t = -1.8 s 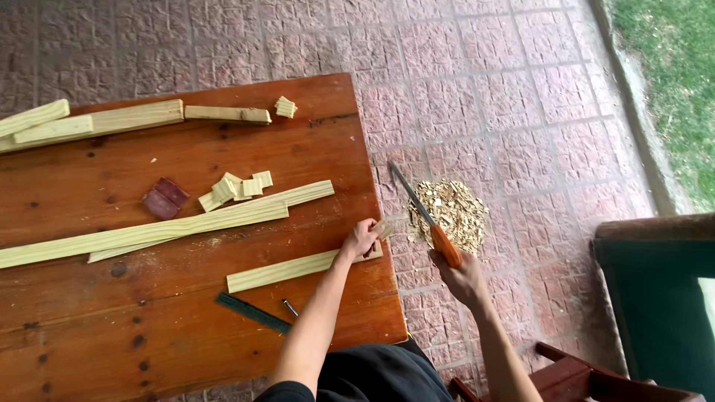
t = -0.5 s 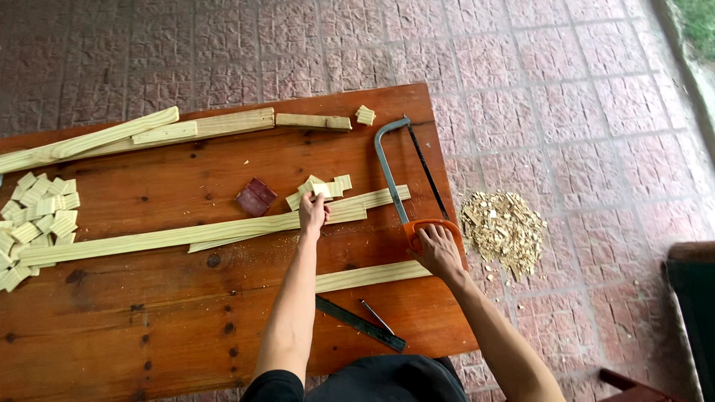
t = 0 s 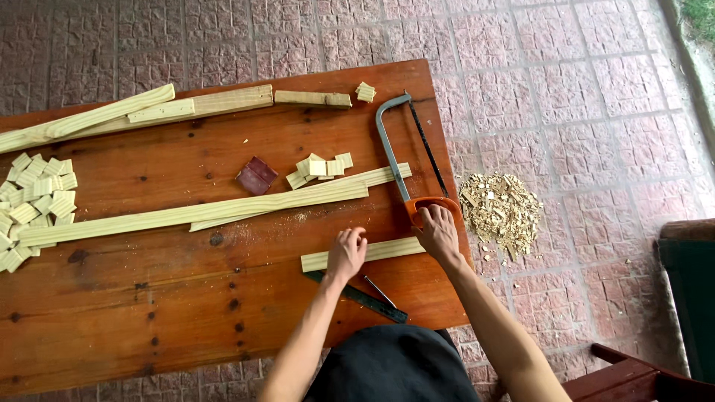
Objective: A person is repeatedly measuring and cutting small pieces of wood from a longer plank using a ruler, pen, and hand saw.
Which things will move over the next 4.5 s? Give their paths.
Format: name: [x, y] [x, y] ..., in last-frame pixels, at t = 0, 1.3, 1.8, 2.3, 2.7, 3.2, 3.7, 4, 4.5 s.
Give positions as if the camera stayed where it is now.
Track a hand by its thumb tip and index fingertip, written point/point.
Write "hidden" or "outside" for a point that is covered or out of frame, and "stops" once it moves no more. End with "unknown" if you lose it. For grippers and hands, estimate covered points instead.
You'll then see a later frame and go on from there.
short wooden plank: [366, 252] [331, 257] [351, 219] [326, 223] [326, 251] [338, 258] stops
dark green ruler: [357, 296] [357, 296] [357, 296] [357, 296] [357, 296] [357, 296] [357, 296] [374, 300] [421, 284]
black pen: [380, 291] [390, 290] [386, 289] [386, 289] [386, 289] [386, 289] [386, 289] [387, 290] [417, 264]
left hand: [365, 238]/[366, 232] [322, 272]/[318, 256] [333, 253]/[330, 248] [343, 234]/[331, 229] [341, 250]/[331, 250] [346, 257]/[351, 262] [336, 292]/[330, 276] [335, 298]/[333, 289] [378, 277]/[377, 270]
right hand: [412, 230]/[420, 212] [395, 306]/[399, 292] [364, 286]/[371, 274] [366, 262]/[368, 260] [395, 266]/[397, 244] [409, 258]/[408, 240] [402, 270]/[405, 255] [392, 293]/[393, 287] [429, 275]/[422, 265]

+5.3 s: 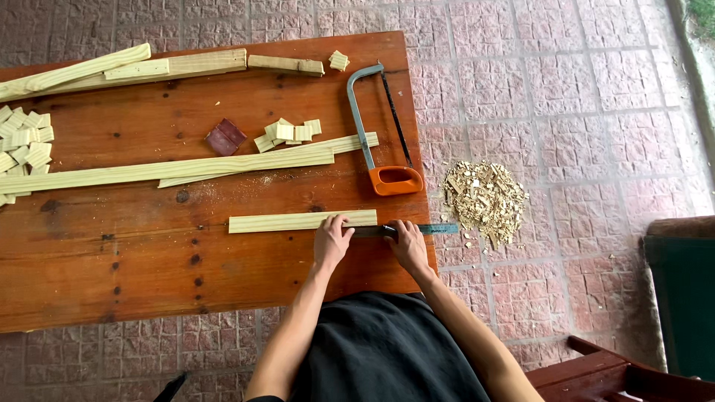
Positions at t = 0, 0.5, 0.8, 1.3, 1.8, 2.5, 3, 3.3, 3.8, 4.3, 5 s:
black pen: [391, 229] [396, 227] [396, 224] [399, 223] [401, 223] [403, 223] [403, 223] [404, 218] [385, 212] stops
right hand: [385, 239]/[390, 224] [390, 234]/[394, 222] [390, 234]/[393, 220] [393, 233]/[396, 220] [397, 232]/[398, 220] [399, 233]/[400, 220] [399, 234]/[401, 220] [399, 220]/[401, 220] [369, 216]/[374, 214] [368, 221]/[370, 217] [368, 222]/[370, 217]

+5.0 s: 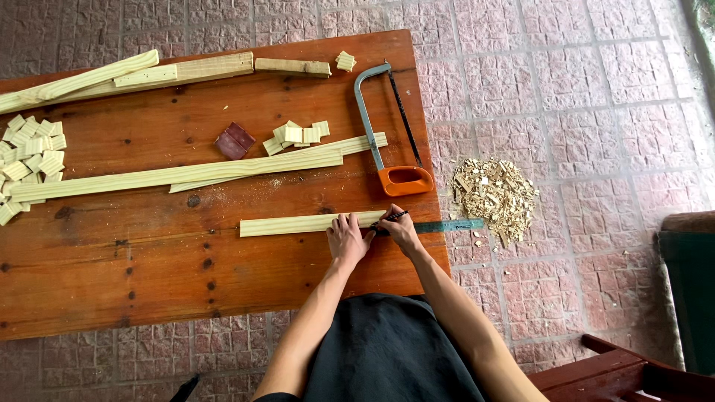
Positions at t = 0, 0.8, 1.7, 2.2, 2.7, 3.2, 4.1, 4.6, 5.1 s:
dark green ruler: [426, 227] [428, 227] [418, 233] [378, 218] [364, 222] stops
black pen: [392, 218] [392, 219] [410, 222] [389, 200] [379, 204] [400, 210] [385, 214] stops
left hand: [374, 235]/[356, 227] [375, 235]/[357, 227] [364, 231]/[354, 225] [369, 218]/[351, 198] [368, 231]/[366, 210] [362, 228]/[366, 211] [368, 231]/[368, 210] stops
right hand: [379, 224]/[380, 219] [379, 223]/[381, 219] [409, 235]/[416, 226] [375, 210]/[382, 210] [372, 215]/[376, 213] [394, 205]/[384, 216] [378, 214]/[372, 205] [376, 216]/[372, 207] [375, 209]/[372, 204]

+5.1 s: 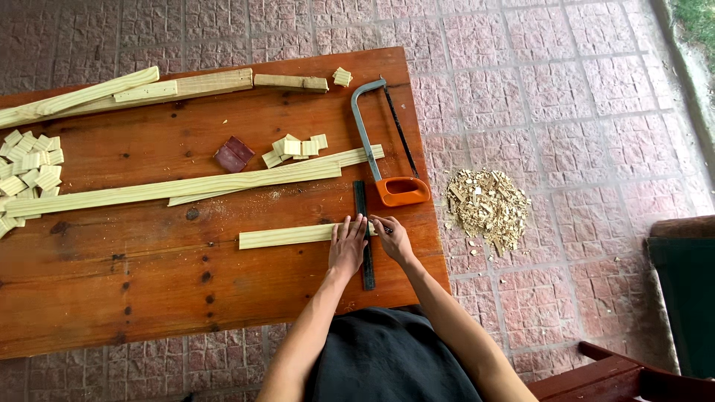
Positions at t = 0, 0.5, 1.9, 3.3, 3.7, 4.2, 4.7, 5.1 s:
hacksaw with orange handle: [388, 147] [388, 147] [388, 147] [388, 147] [388, 147] [388, 147] [395, 147] [460, 154]
short wooden plank: [312, 234] [312, 234] [312, 234] [312, 234] [312, 234] [312, 234] [338, 232] [370, 217]
dark green ruler: [364, 236] [364, 234] [364, 234] [353, 254] [335, 268] stops
black pen: [383, 226] [385, 227] [384, 231] [374, 261] [371, 259] [377, 261] stops
left hand: [366, 241]/[365, 220] [367, 241]/[365, 220] [367, 241]/[366, 219] [357, 261]/[352, 242] [342, 266]/[325, 259] [346, 252]/[335, 245] [364, 235]/[362, 223] [399, 222]/[400, 206]
right hand: [373, 219]/[370, 214] [376, 222]/[370, 214] [376, 227]/[370, 221] [378, 270]/[385, 263] [370, 265]/[382, 260] [379, 244]/[385, 244] [410, 207]/[407, 192] [461, 187]/[463, 202]

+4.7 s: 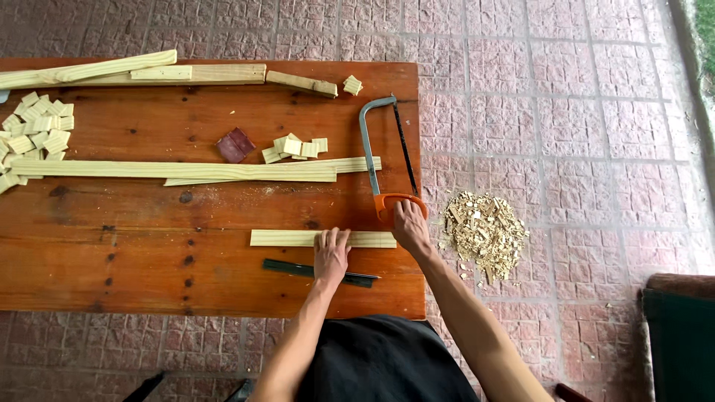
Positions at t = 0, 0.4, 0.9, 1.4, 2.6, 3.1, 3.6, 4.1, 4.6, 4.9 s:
hacksaw with orange handle: [391, 163] [450, 181] [445, 207] [446, 202] [448, 195] [445, 197] [442, 198] [445, 204] [445, 205] [442, 193]
short wooden plank: [323, 238] [356, 229] [369, 224] stops
left hand: [348, 246]/[347, 233] [383, 238]/[387, 222] [406, 229]/[410, 212] [411, 226]/[416, 209] stops
right hand: [397, 224]/[397, 209] [446, 213]/[446, 228] [445, 234]/[445, 242] [450, 228]/[451, 236] [447, 226]/[444, 233] [446, 225]/[445, 234] [443, 227]/[442, 236] [445, 227]/[442, 236] [445, 233]/[445, 239] [440, 207]/[440, 214]

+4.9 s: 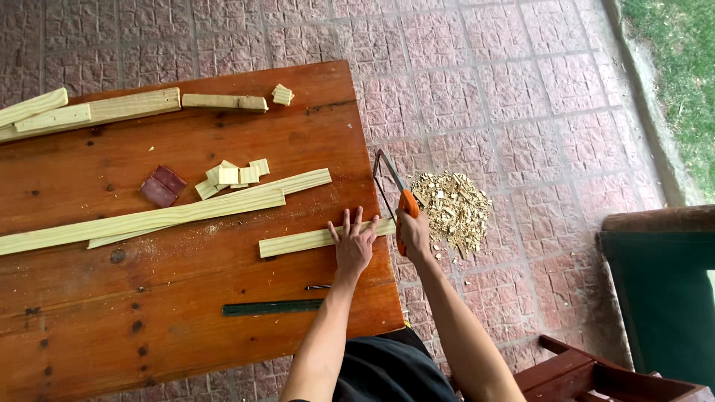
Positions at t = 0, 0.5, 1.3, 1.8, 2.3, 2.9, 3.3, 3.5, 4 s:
right hand: [399, 213]/[400, 220] [406, 218]/[406, 223] [409, 223]/[411, 231] [406, 219]/[405, 225] [404, 208]/[405, 214] [400, 198]/[403, 206] [395, 203]/[400, 213] stops

